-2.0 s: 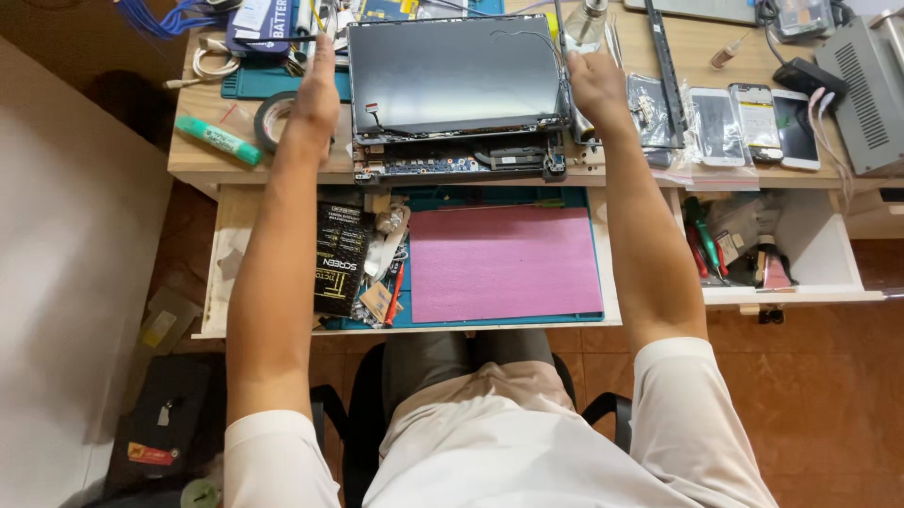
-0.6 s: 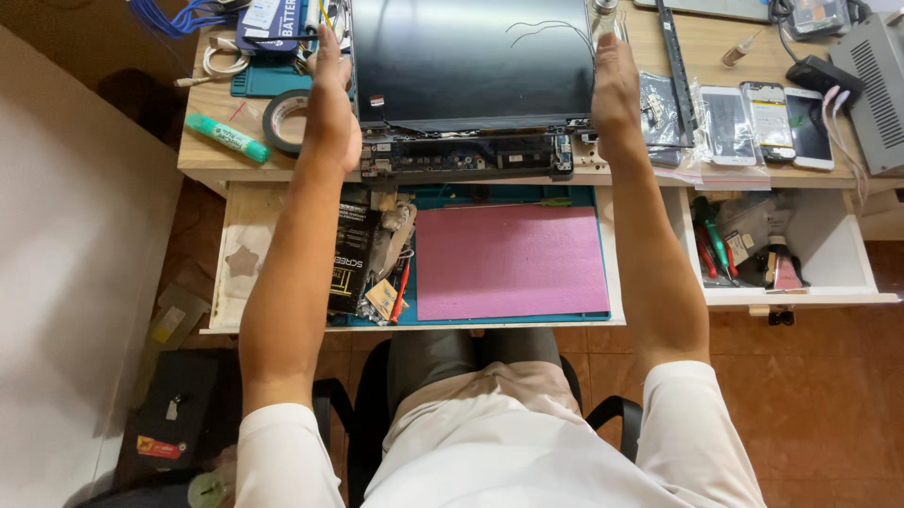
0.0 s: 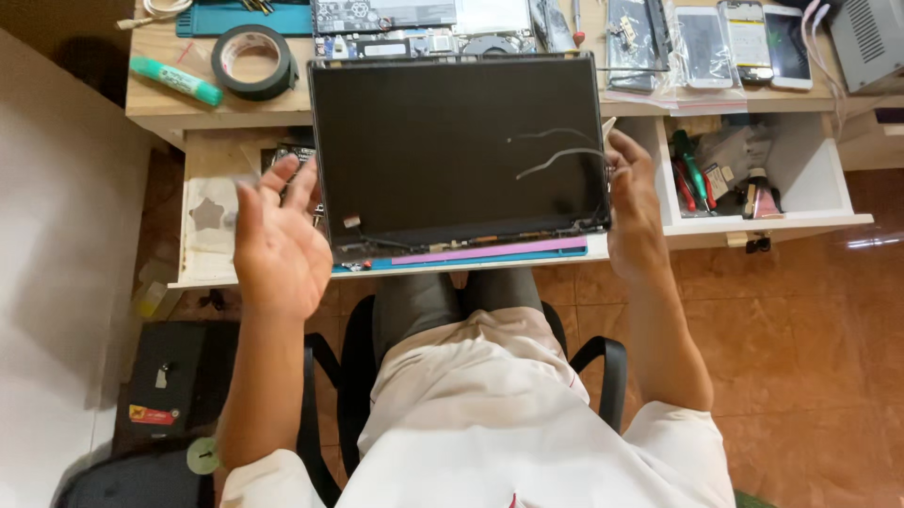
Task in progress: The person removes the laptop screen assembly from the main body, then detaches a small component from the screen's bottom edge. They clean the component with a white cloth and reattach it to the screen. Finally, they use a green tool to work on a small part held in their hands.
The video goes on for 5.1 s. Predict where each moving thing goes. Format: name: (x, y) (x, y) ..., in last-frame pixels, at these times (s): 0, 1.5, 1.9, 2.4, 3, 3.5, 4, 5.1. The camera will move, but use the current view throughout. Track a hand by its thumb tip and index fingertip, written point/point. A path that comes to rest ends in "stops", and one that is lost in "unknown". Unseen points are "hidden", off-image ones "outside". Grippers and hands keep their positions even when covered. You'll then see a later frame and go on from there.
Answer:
laptop screen assembly: (460, 152) (487, 212) stops
small metal hinge: (624, 31) (624, 31) (579, 90) (515, 173) (425, 290) (406, 291) (407, 287) (408, 283)
left hand: (235, 187)/(288, 158) (381, 247)/(398, 227) (366, 258)/(387, 238) (358, 274)/(369, 251) (396, 296)/(413, 303) (399, 291)/(413, 290) (403, 287)/(411, 298) (405, 285)/(411, 297)
right hand: (619, 168)/(606, 132) (661, 109)/(663, 103) (623, 32)/(635, 37) (636, 87)/(630, 80) (445, 290)/(440, 288) (417, 287)/(412, 285) (420, 284)/(413, 284) (423, 283)/(423, 273)

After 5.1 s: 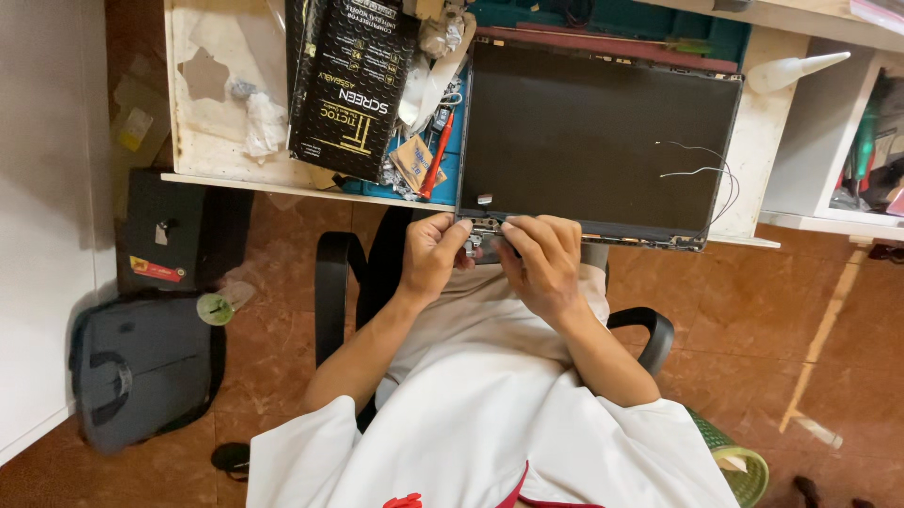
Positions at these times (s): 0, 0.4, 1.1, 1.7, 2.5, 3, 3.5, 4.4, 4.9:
right hand: (500, 237)/(505, 227) (650, 234)/(674, 215) (694, 222)/(742, 202) (536, 252)/(536, 248) (502, 231)/(503, 228) (500, 225)/(501, 223) (490, 226)/(487, 219) (481, 221)/(482, 217) (490, 236)/(485, 215)

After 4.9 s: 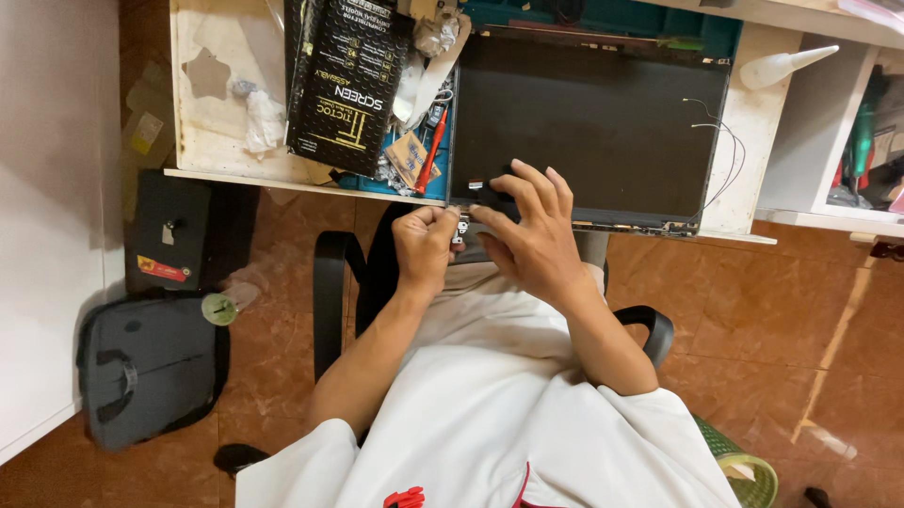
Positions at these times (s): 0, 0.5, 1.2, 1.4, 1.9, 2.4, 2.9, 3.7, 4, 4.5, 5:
small metal hinge: (462, 223) (464, 221) (463, 221) (464, 221) (461, 223) (462, 223) (462, 222) (462, 218) (465, 219) (469, 220) (474, 247)
left hand: (455, 210)/(460, 224) (455, 211)/(460, 224) (455, 212)/(459, 226) (454, 211)/(459, 226) (452, 211)/(458, 228) (454, 211)/(460, 226) (448, 208)/(460, 227) (458, 224)/(462, 237) (459, 222)/(461, 238) (458, 222)/(462, 236) (463, 252)/(466, 269)
right hand: (481, 234)/(476, 213) (497, 229)/(496, 225) (479, 223)/(484, 214) (479, 220)/(483, 216) (477, 222)/(485, 218) (477, 222)/(485, 218) (479, 223)/(485, 218) (481, 233)/(488, 216) (507, 235)/(521, 210) (503, 239)/(513, 223) (490, 255)/(493, 249)

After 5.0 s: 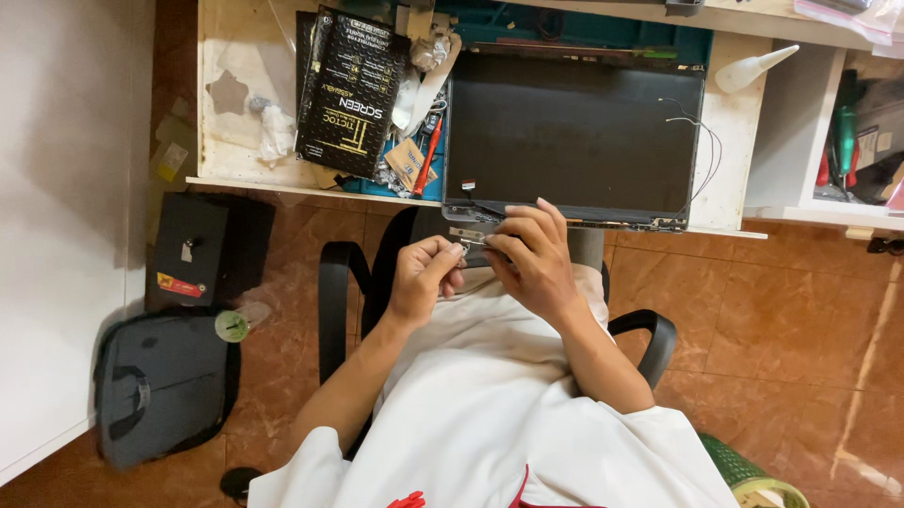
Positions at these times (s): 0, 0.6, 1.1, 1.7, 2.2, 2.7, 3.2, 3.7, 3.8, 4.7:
small metal hinge: (468, 241) (475, 248) (506, 238) (502, 253) (508, 252) (712, 226) (704, 201) (418, 238) (391, 236) (346, 209)
left hand: (458, 247)/(462, 264) (450, 243)/(462, 267) (463, 250)/(470, 232) (489, 263)/(488, 226) (492, 268)/(491, 232) (460, 256)/(464, 257) (467, 271)/(462, 285) (442, 269)/(420, 192) (413, 257)/(392, 187) (360, 226)/(357, 175)
right hand: (483, 248)/(485, 241) (497, 253)/(500, 250) (517, 251)/(515, 264) (514, 264)/(505, 283) (516, 272)/(509, 278) (704, 243)/(698, 236) (697, 226)/(688, 212) (443, 258)/(430, 248) (436, 257)/(419, 261) (446, 61)/(453, 57)

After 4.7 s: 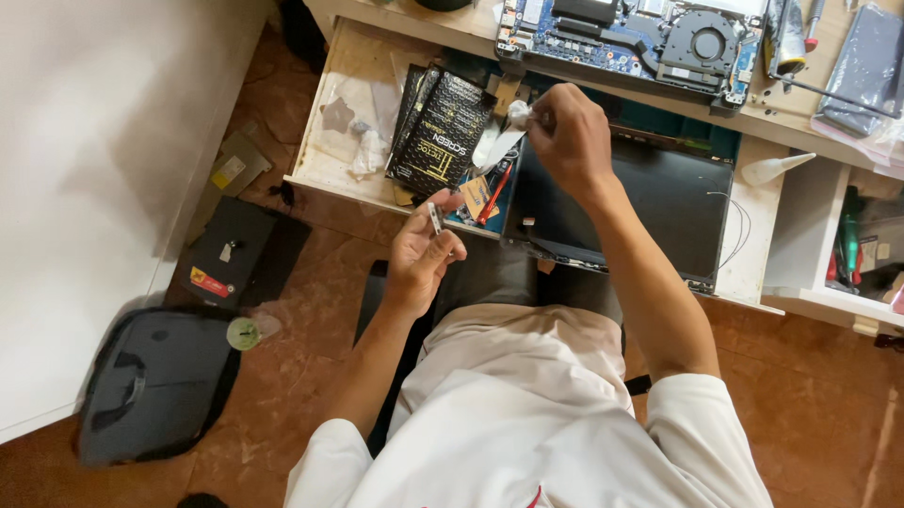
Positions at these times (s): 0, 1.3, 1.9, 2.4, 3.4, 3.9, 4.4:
small metal hinge: (435, 219) (466, 229) (456, 235) (465, 233) (478, 235) (464, 230) (454, 223)
crumpled white cloth: (523, 116) (477, 209) (465, 230) (492, 211) (536, 205) (516, 163) (489, 111)
left hand: (448, 233)/(446, 194) (467, 246)/(468, 219) (459, 246)/(464, 232) (462, 243)/(469, 222) (467, 249)/(475, 219) (458, 237)/(460, 223) (446, 241)/(445, 228)
right hand: (534, 120)/(542, 117) (494, 205)/(487, 198) (479, 227)/(466, 231) (517, 200)/(504, 196) (528, 194)/(525, 190) (516, 162)/(520, 160) (495, 110)/(486, 95)

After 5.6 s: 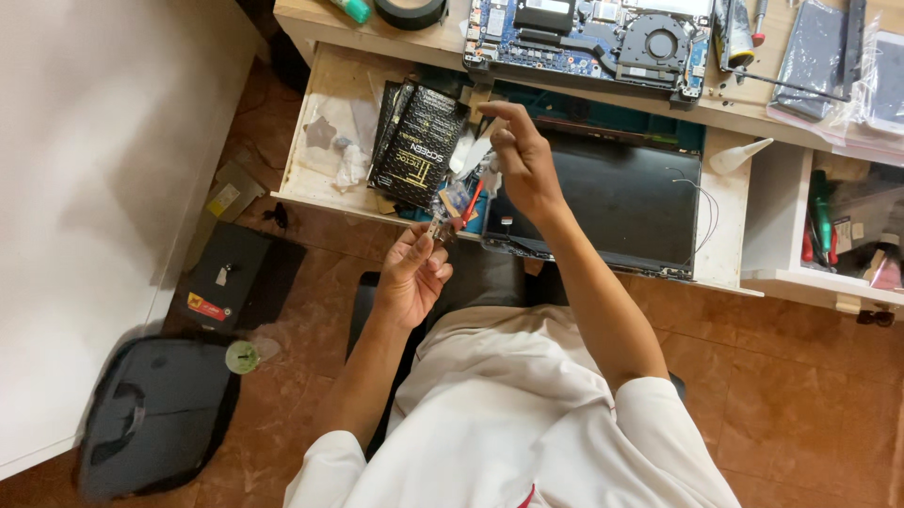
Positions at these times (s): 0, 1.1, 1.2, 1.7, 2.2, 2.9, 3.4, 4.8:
small metal hinge: (438, 229) (436, 226) (434, 225) (456, 218) (460, 221) (464, 217) (466, 215) hidden
crumpled white cloth: (490, 167) (413, 143) stops
left hand: (432, 233)/(436, 222) (430, 234)/(432, 223) (430, 233)/(428, 221) (477, 228)/(460, 203) (477, 230)/(465, 205) (479, 227)/(468, 204) (483, 224)/(469, 203) (489, 233)/(477, 212)
right hand: (505, 136)/(481, 104) (492, 181)/(502, 131) (512, 203)/(531, 154) (620, 284)/(649, 243) (604, 298)/(592, 275) (587, 285)/(592, 255) (594, 282)/(595, 257) (509, 261)/(507, 243)

